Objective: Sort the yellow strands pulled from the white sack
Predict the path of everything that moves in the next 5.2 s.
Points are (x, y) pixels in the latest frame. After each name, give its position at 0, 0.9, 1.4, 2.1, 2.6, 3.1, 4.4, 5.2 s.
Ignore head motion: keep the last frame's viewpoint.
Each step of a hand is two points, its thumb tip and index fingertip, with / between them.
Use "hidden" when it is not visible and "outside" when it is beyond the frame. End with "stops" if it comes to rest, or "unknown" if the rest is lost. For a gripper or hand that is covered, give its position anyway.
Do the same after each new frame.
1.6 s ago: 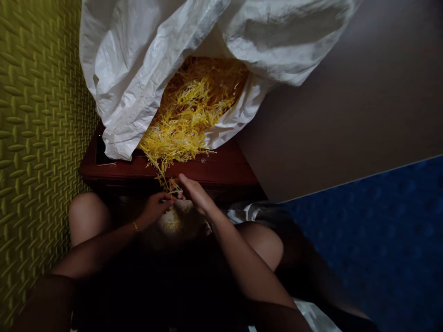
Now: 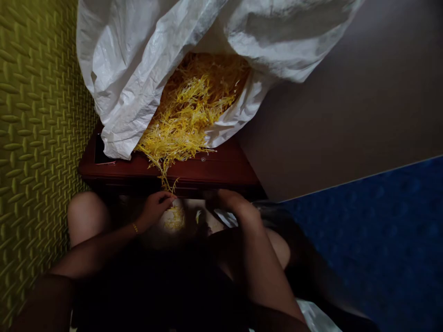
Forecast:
left hand: (174, 199)/(175, 200) (171, 190)/(168, 190) (166, 187)/(164, 187) (166, 188)/(166, 187) (164, 188)/(163, 186) (170, 194)/(169, 192) (169, 192)/(165, 188) (172, 192)/(171, 195)

